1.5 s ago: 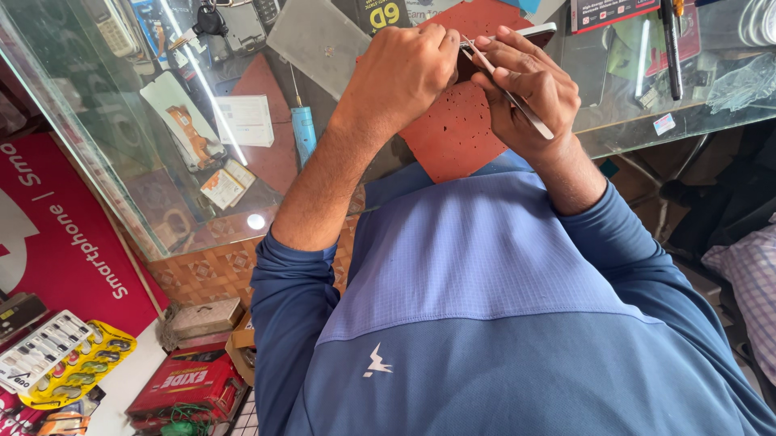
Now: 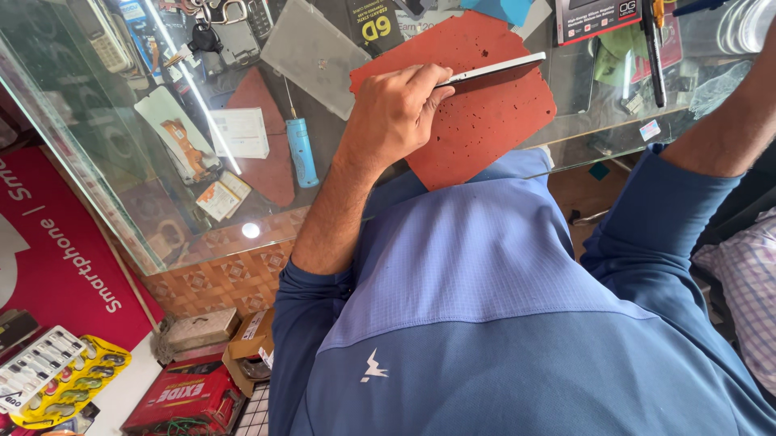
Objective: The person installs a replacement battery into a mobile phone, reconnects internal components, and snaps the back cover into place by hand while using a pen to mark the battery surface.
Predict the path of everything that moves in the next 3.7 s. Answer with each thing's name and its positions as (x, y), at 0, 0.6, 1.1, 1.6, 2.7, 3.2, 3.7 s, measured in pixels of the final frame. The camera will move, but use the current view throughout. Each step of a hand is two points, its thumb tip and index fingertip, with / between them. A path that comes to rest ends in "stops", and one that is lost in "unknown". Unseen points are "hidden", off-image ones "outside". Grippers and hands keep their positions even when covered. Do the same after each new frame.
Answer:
white smartphone: (473, 75) (464, 80) (461, 86) (467, 82) (462, 135) (436, 115) (439, 113)
left hand: (450, 89)/(441, 77) (446, 95)/(446, 76) (441, 102)/(443, 76) (416, 101)/(420, 82) (461, 155)/(459, 113) (373, 128)/(373, 106) (419, 130)/(415, 110)
right hand: (686, 8)/outside (512, 103)/(525, 53) (476, 88)/(478, 77) (518, 73)/(526, 63) (474, 139)/(494, 119) (472, 121)/(484, 106) (476, 115)/(486, 92)

